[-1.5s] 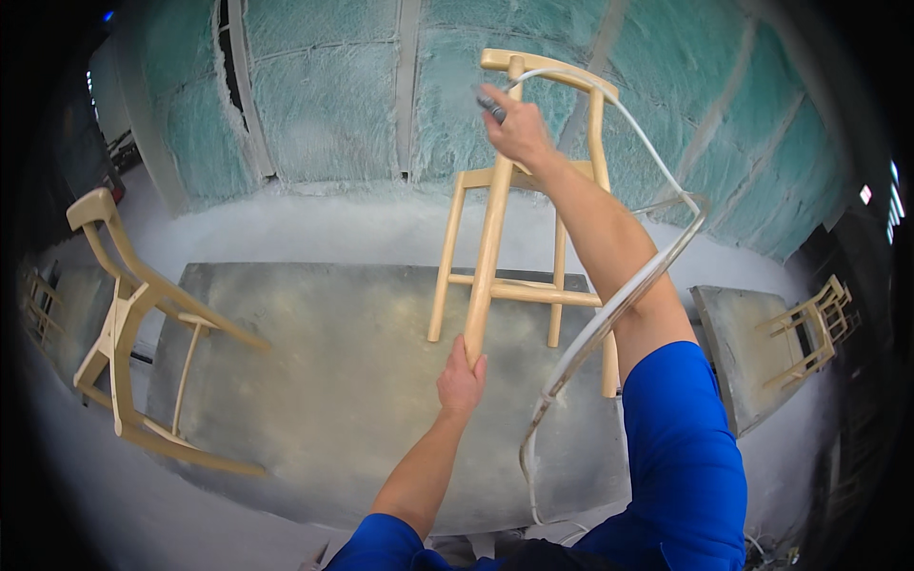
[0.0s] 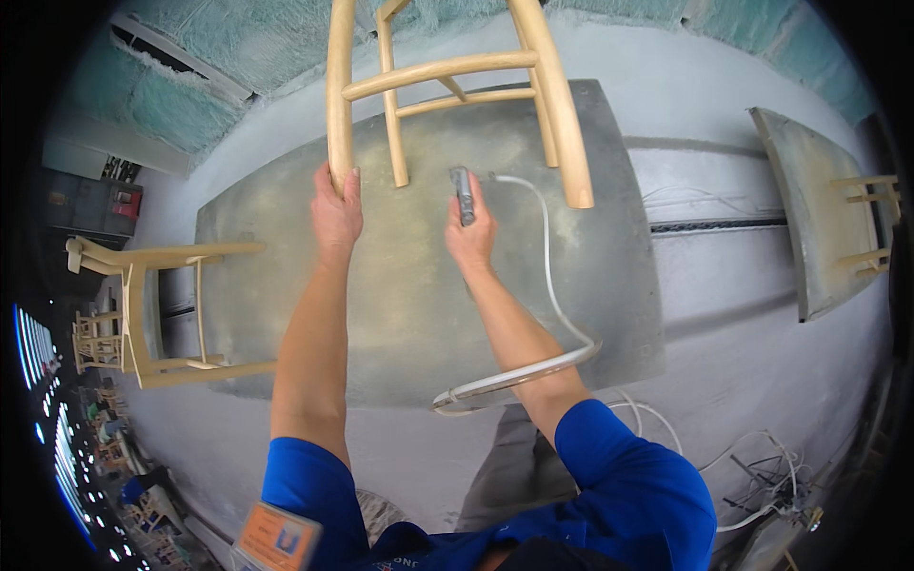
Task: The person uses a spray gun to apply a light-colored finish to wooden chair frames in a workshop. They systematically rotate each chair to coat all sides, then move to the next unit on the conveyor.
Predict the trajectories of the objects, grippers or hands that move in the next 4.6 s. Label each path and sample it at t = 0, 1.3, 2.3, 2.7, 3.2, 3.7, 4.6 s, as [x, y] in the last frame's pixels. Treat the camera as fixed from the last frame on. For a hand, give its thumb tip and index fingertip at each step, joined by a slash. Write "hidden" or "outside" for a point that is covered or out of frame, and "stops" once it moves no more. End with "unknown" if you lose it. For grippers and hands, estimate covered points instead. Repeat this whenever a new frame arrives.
wooden chair frame: [446, 64] outside [486, 93] [507, 111] stops
metal spray gun: [464, 194] [491, 296] [662, 489] [610, 480] [715, 483] [787, 340] [676, 169]
white spray hose: [550, 365] [680, 510] outside outside [675, 552] [728, 506] [793, 315]
left hand: [354, 170]/[329, 165] [346, 180]/[353, 173] [452, 297]/[436, 296] [486, 362]/[479, 343] [560, 451]/[565, 437] [595, 449]/[599, 436] [704, 437]/[696, 434]
right hand: [454, 198]/[471, 170] [476, 316]/[491, 247] [640, 505]/[672, 462] [592, 494]/[612, 448] [699, 495]/[718, 455] [776, 350]/[775, 304] [685, 183]/[653, 159]

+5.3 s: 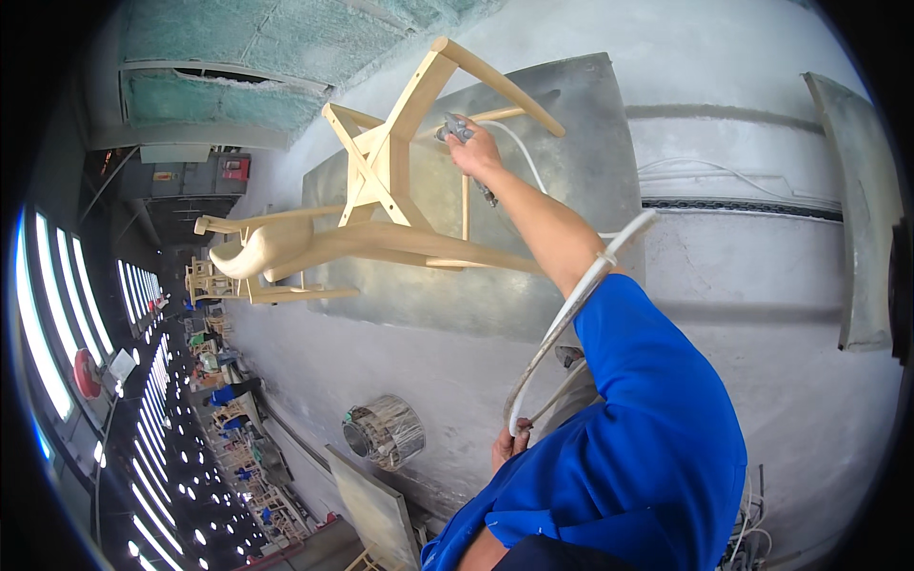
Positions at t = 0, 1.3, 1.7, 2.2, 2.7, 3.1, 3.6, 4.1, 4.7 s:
metal spray gun: [460, 137] [633, 144] [629, 187] [619, 209] [648, 217] [641, 275] [594, 381] [523, 377] [491, 382]
white spray hose: [593, 278] [656, 369] [631, 390] [642, 429] [641, 416] [594, 441] [502, 455] [443, 451] [409, 414]
left hand: [525, 428]/[526, 423] [533, 410]/[531, 404] [532, 411]/[530, 402] [522, 404]/[521, 401] [505, 406]/[508, 404] [466, 410]/[470, 408] [431, 389]/[432, 385] [398, 404]/[397, 401] [361, 372]/[365, 371]
right hand: [453, 140]/[461, 118] [627, 134]/[618, 120] [622, 180]/[617, 162] [612, 205]/[598, 189] [642, 214]/[617, 184] [636, 267]/[629, 266] [593, 378]/[593, 370] [521, 381]/[529, 369] [491, 378]/[501, 376]

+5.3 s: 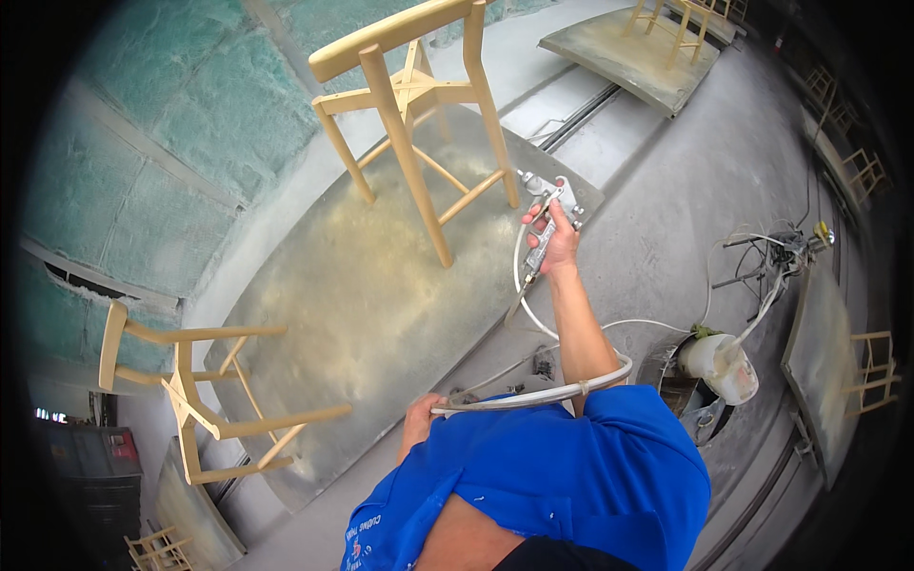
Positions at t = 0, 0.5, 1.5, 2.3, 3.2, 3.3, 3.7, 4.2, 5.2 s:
wooden chair frame: [411, 100] [411, 100] [411, 100] [411, 100] [411, 100] [411, 100] [411, 100] [432, 100] [319, 225]
metal spray gun: [551, 206] [548, 187] [432, 298] [270, 177] [688, 30] [698, 91] [681, 199] [680, 237] [725, 242]
white spray hose: [550, 395] [577, 376] [506, 430] [469, 532] [664, 360] [671, 378] [616, 361] [520, 300] [600, 296]
left hand: [445, 407]/[445, 405] [468, 391]/[466, 397] [378, 434]/[382, 438] [389, 402]/[393, 403] [500, 372]/[495, 358] [491, 374]/[482, 351] [366, 218]/[367, 217] [323, 99]/[329, 94] [332, 377]/[312, 372]
right hand: [550, 197]/[543, 194] [555, 184]/[546, 166] [441, 312]/[426, 290] [278, 195]/[239, 130] [669, 26]/[660, 15] [685, 90]/[671, 66] [675, 198]/[673, 193] [666, 244]/[686, 222] [732, 239]/[724, 225]

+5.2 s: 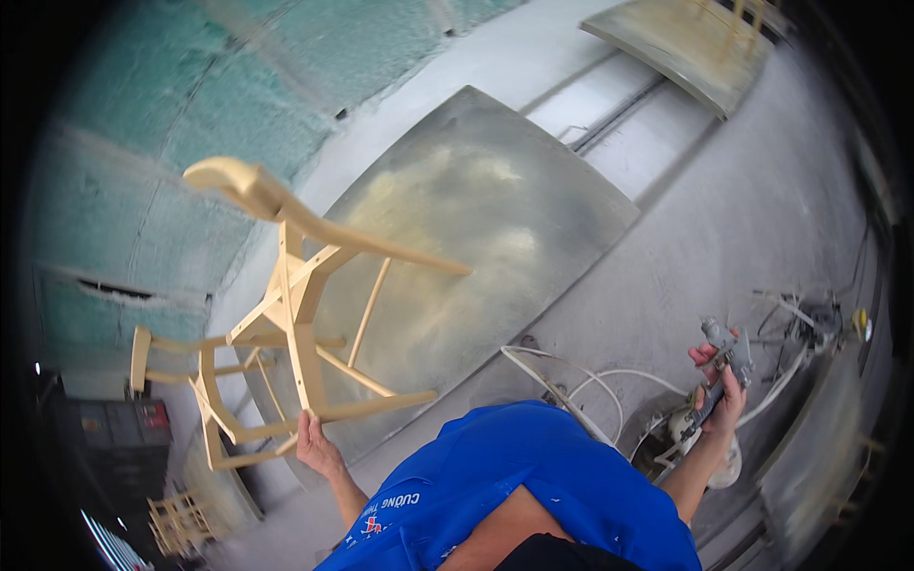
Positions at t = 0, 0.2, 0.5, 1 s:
wooden chair frame: [297, 293] [303, 270] [317, 185] [357, 131]
metal spray gun: [723, 360] [687, 272] [630, 199] [562, 101]
white spray hose: [557, 393] [540, 376] [541, 321] [644, 235]
left hand: [314, 417]/[300, 409] [347, 394]/[331, 389] [405, 250]/[387, 247] [541, 250]/[536, 244]
right hand: [729, 364]/[732, 332] [697, 278]/[692, 244] [657, 185]/[631, 163] [559, 85]/[547, 86]

